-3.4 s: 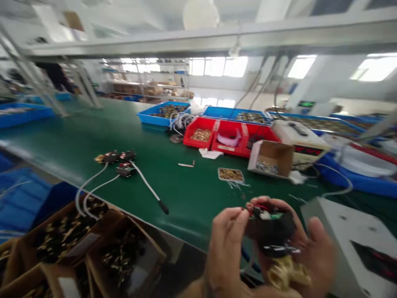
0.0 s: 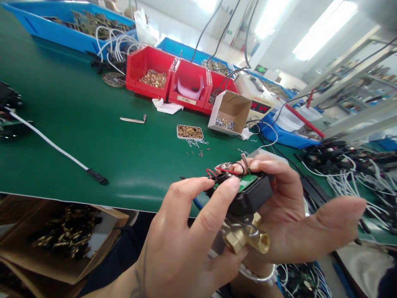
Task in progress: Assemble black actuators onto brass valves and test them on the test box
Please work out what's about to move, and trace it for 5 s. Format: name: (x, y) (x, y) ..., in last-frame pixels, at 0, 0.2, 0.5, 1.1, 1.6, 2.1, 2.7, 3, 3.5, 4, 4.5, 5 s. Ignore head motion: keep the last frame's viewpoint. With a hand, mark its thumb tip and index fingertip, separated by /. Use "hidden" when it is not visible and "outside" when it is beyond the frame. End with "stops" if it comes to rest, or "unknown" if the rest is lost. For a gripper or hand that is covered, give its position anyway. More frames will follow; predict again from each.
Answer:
black actuator with brass valve: (243, 204) (243, 204) (242, 204) (179, 174) (179, 177) (191, 179) (192, 177) stops
blue-handled pliers: (196, 197) (196, 197) (196, 197) (196, 197) (203, 196) (191, 181) (274, 150) (277, 149) (201, 177) (276, 148) (210, 173) (234, 166)
left hand: (233, 227)/(231, 184) (235, 228)/(228, 183) (230, 223)/(234, 179) (188, 192)/(174, 164) (187, 193)/(172, 164) (196, 194)/(186, 166) (196, 193)/(188, 166) stops
right hand: (361, 175)/(277, 170) (362, 179)/(273, 167) (364, 167)/(273, 174) (198, 192)/(208, 166) (215, 205)/(212, 190) (234, 179)/(227, 174) (248, 160)/(249, 152) (248, 159)/(247, 153) (233, 171)/(226, 168) (242, 162)/(237, 155) (233, 170)/(227, 167) (236, 165)/(233, 162)

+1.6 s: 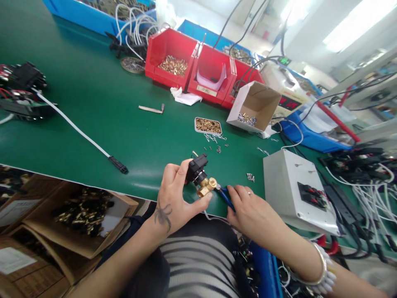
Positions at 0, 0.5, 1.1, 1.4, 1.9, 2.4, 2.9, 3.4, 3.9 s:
black actuator with brass valve: (200, 173) (212, 177) (213, 175) stops
blue-handled pliers: (223, 195) (233, 183) hidden hidden (243, 179) hidden (255, 175) (293, 170) (341, 158)
left hand: (206, 190)/(193, 159) (216, 192)/(208, 163) (217, 191)/(210, 163) stops
right hand: (231, 205)/(228, 189) (266, 182)/(260, 176) (287, 162)/(291, 154) (286, 162)/(287, 154) (262, 173)/(255, 168) (277, 164)/(274, 156) (262, 172)/(256, 167) (266, 166)/(263, 163) (274, 161)/(273, 158)

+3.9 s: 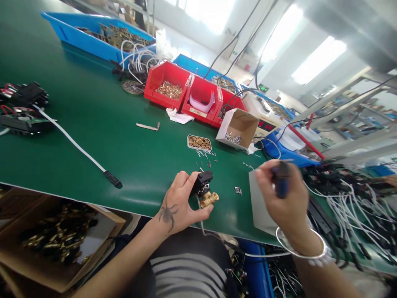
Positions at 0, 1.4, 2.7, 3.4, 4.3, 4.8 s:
blue-handled pliers: (282, 176) (224, 191) (293, 183) (290, 180) (227, 188) (307, 188)
right hand: (253, 175)/(252, 173) (243, 185)/(234, 180) (262, 180)/(257, 174) (252, 181)/(249, 176) (241, 189)/(234, 185) (258, 182)/(258, 177)

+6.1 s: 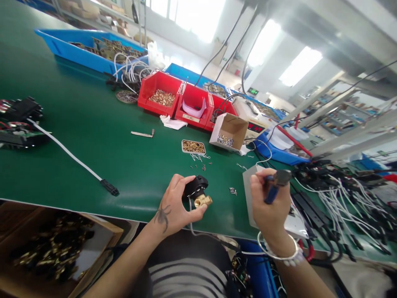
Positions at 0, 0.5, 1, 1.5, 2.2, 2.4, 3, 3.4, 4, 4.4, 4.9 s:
black actuator with brass valve: (198, 190) (198, 191) (199, 190) (199, 192) (197, 192) (199, 190) (215, 204) (221, 207) (212, 209) (215, 217) (220, 224)
blue-handled pliers: (276, 183) (216, 193) (260, 186) (217, 194) (223, 190) (212, 196) hidden hidden hidden (232, 208) (232, 208)
left hand: (202, 205)/(196, 179) (202, 205)/(198, 179) (203, 205)/(198, 180) (202, 206)/(198, 180) (202, 205)/(197, 179) (202, 205)/(198, 180) (219, 221)/(225, 189) (221, 223)/(232, 196) (210, 199)/(206, 189) (212, 200)/(208, 195) (215, 208)/(209, 204)
right hand: (242, 185)/(238, 177) (235, 193)/(223, 188) (240, 187)/(234, 181) (234, 194)/(223, 189) (231, 194)/(222, 187) (224, 199)/(215, 192) (223, 206)/(215, 179) (225, 208)/(218, 183) (235, 202)/(227, 178) (266, 175)/(264, 173) (267, 168)/(265, 172)

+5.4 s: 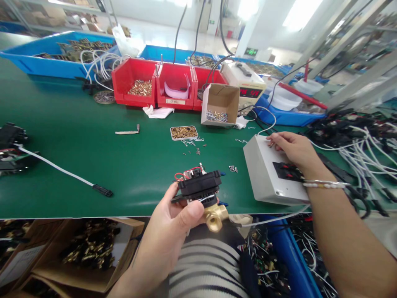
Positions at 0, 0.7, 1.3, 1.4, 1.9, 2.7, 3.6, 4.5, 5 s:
black actuator with brass valve: (202, 193) (200, 204) (193, 186) (191, 186) (192, 192) (191, 188) (194, 193) (160, 212) (162, 207)
left hand: (207, 196)/(199, 178) (224, 218)/(178, 182) (188, 184)/(185, 173) (184, 182)/(186, 172) (185, 188)/(185, 174) (186, 190)/(172, 166) (176, 187)/(192, 180) (138, 182)/(190, 192) (139, 184)/(191, 187)
right hand: (271, 135)/(267, 141) (271, 135)/(268, 141) (271, 131)/(271, 144) (271, 130)/(271, 144) (271, 129)/(271, 144) (272, 127)/(271, 144) (279, 126)/(270, 145) (268, 134)/(271, 141) (269, 139)/(271, 142)

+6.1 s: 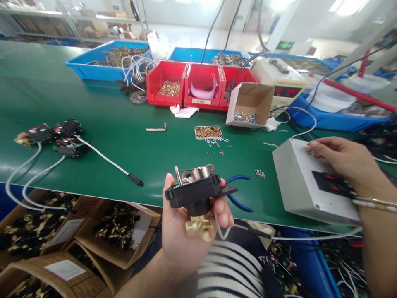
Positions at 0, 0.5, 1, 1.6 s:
black actuator with brass valve: (196, 199) (195, 198) (201, 195) (222, 188)
left hand: (170, 176)/(224, 183) (171, 177)/(225, 184) (173, 175)/(224, 181) (208, 186)/(219, 172)

